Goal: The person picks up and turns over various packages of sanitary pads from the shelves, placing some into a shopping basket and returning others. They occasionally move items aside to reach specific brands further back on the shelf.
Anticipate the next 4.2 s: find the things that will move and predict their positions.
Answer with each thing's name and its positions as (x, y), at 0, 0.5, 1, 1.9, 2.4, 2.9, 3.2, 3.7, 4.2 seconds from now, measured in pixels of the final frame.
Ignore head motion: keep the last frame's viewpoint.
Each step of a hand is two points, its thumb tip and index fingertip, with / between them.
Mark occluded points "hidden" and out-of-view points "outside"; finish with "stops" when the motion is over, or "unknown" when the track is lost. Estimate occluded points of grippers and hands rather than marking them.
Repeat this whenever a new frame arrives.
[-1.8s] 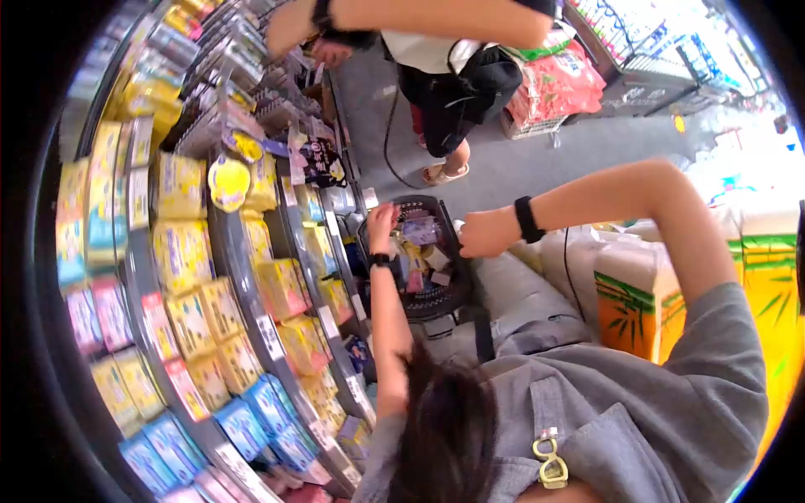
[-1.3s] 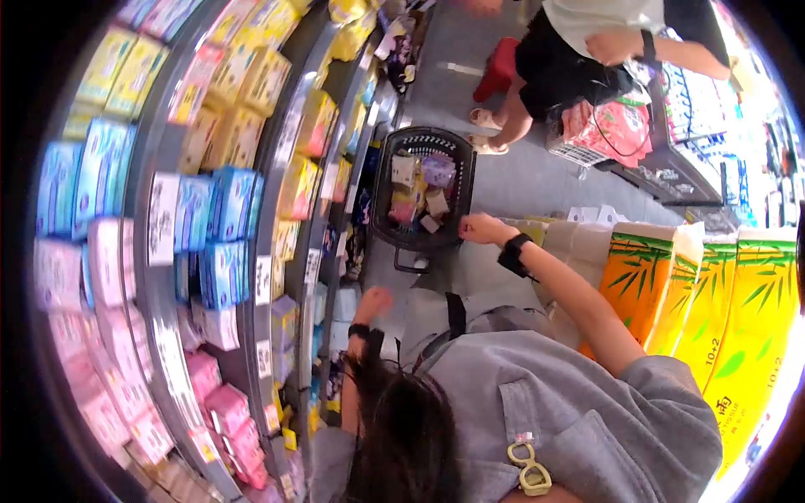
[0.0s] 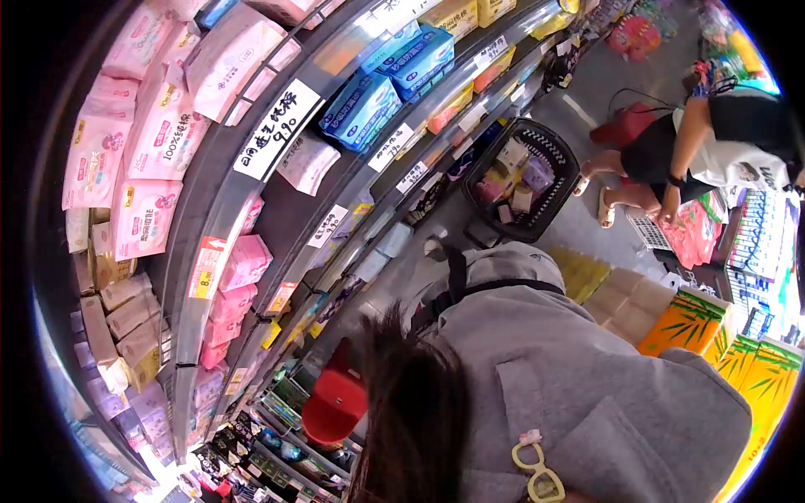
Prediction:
left hand: (395, 337)/(396, 338) (391, 342)/(393, 344) (387, 348)/(389, 350) (379, 319)/(381, 320) (371, 335)/(369, 330) (210, 399)/(204, 393) (203, 415)/(203, 413) (404, 255)/(408, 253) (524, 151)/(519, 157)
right hand: (542, 263)/(543, 262) (545, 288)/(547, 287) (537, 266)/(538, 265) (555, 281)/(559, 278) (485, 180)/(485, 172) (318, 280)/(314, 275) (266, 362)/(256, 354) (497, 256)/(493, 254) (581, 180)/(578, 186)

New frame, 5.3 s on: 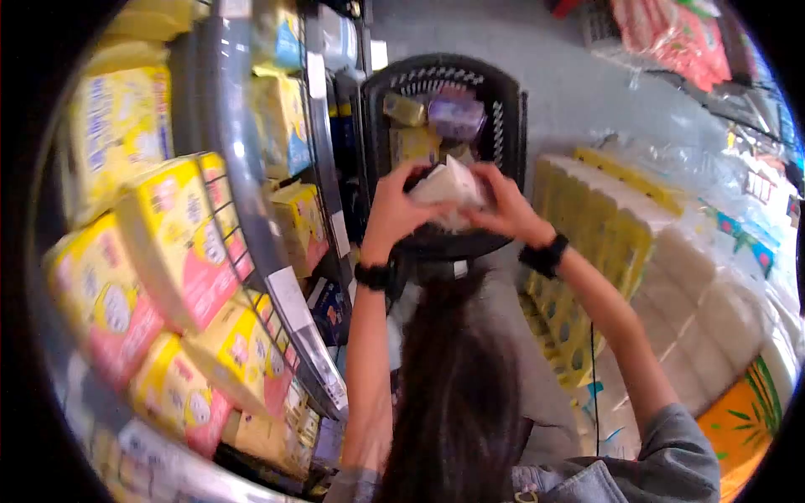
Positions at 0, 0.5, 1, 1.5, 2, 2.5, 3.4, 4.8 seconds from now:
navy and white LA88 pad pack: (448, 192) outside outside outside outside outside (417, 502) (368, 481)
left hand: (446, 199)/(427, 164) outside/(506, 500) outside outside outside outside outside/(416, 495) (374, 487)/(371, 481)
right hand: (462, 216)/(467, 169) outside/(618, 479) outside outside outside outside outside/(403, 499) (375, 478)/(359, 475)

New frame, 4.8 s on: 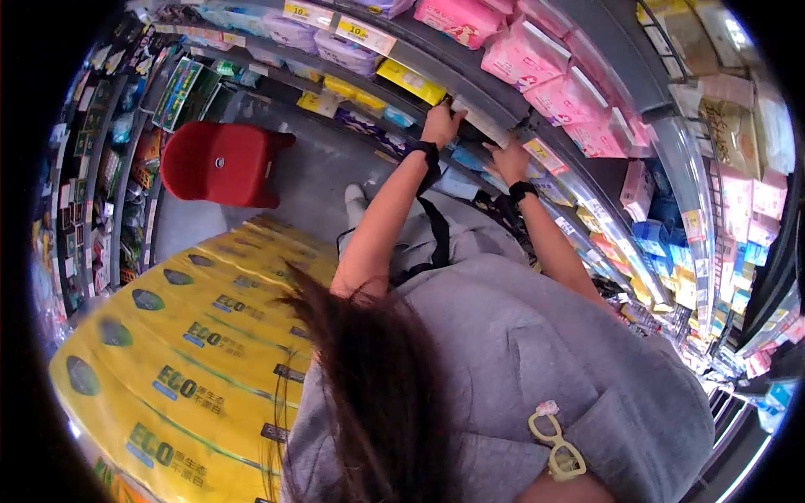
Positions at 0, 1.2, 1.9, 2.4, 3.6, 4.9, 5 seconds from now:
bright pink pad pack: hidden hidden (563, 292) (536, 274) (605, 357) (632, 343) (640, 336)
left hand: (464, 111)/(451, 100) (478, 207)/(480, 202) (553, 284)/(548, 278) (530, 269)/(524, 265) (603, 344)/(599, 334) (620, 345)/(629, 313) (628, 340)/(636, 304)
right hand: (486, 143)/(505, 138) (517, 249)/(519, 243) (523, 333)/(516, 334) (514, 292)/(509, 292) (600, 360)/(601, 354) (627, 354)/(644, 329) (634, 346)/(655, 319)

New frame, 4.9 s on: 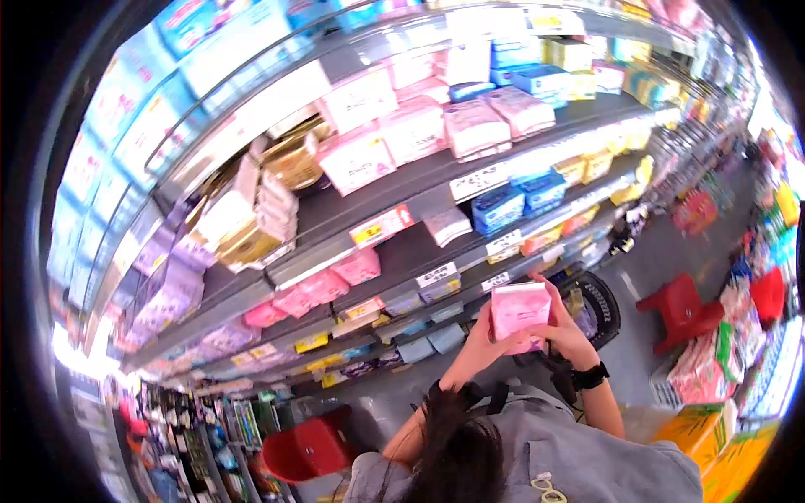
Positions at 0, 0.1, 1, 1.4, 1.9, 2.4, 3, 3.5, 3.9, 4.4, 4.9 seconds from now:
bright pink pad pack: (521, 314) (494, 310) (379, 351) (388, 318) (391, 250) stops
pale pink and white pad pack: (545, 348) (545, 348) (545, 348) (545, 348) (545, 348) (545, 348) (545, 348) (549, 346) (551, 344) (597, 316) (579, 330)
left hand: (517, 330)/(502, 297) (501, 325)/(479, 294) (366, 350)/(350, 326) (373, 322)/(357, 296) (385, 274)/(371, 255) (466, 305)/(463, 293) (567, 315)/(553, 307) (545, 348)/(540, 347) (558, 335)/(550, 339) (584, 317)/(584, 302) (556, 369)/(574, 333)
right hand: (533, 325)/(537, 280) (506, 322)/(512, 269) (379, 343)/(377, 318) (387, 319)/(387, 293) (396, 254)/(397, 220) (480, 295)/(477, 280) (583, 367)/(582, 373) (544, 349)/(547, 349) (554, 343)/(554, 345) (600, 321)/(609, 318) (581, 339)/(569, 323)

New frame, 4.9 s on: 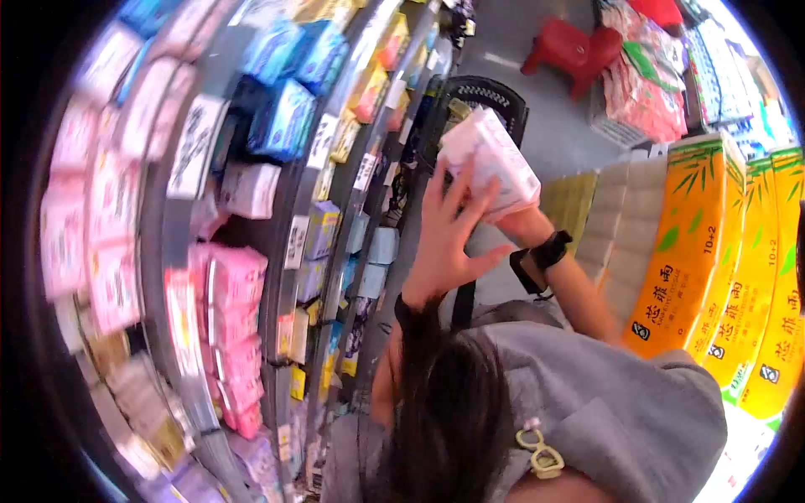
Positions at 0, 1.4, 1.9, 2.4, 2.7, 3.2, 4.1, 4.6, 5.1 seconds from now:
pale pink and white pad pack: (491, 163) (87, 94) hidden hidden hidden hidden hidden hidden hidden
gold and navy pad pack: (481, 152) (481, 152) (481, 152) (481, 152) (481, 152) (499, 117) (462, 211) (361, 309) (317, 402)
left hand: (504, 238)/(488, 177) (130, 127)/(93, 134) (465, 148)/(462, 141) (477, 143)/(469, 145) (476, 156)/(464, 152) (492, 119)/(482, 111) (418, 242)/(413, 190) (388, 348)/(349, 320) (365, 405)/(329, 404)
right hand: (501, 165)/(471, 158) (105, 85)/(133, 48) (491, 137)/(490, 132) (486, 159)/(483, 149) (474, 161)/(475, 156) (509, 109)/(514, 111) (505, 194)/(482, 168) (311, 271)/(285, 242) (308, 406)/(282, 374)

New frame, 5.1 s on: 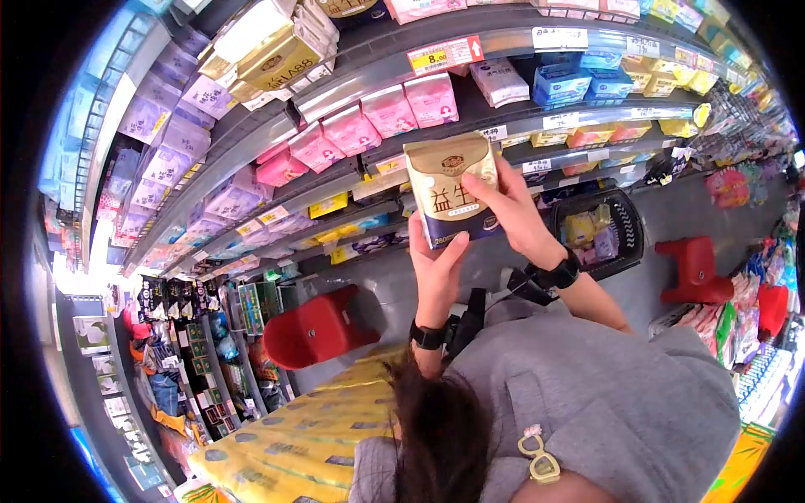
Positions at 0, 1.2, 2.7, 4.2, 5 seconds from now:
gold and navy pad pack: (455, 189) outside hidden hidden hidden
yellow cartoon pad pack: (579, 229) hidden (581, 230) (614, 244) (582, 196)
left hand: (465, 234)/(432, 209) (370, 44)/(341, 0) (608, 215)/(605, 219) (652, 222)/(648, 212) (626, 193)/(599, 150)
right hand: (468, 178)/(464, 151) (364, 6)/outside (617, 229)/(612, 232) (664, 229)/(677, 226) (670, 166)/(643, 160)

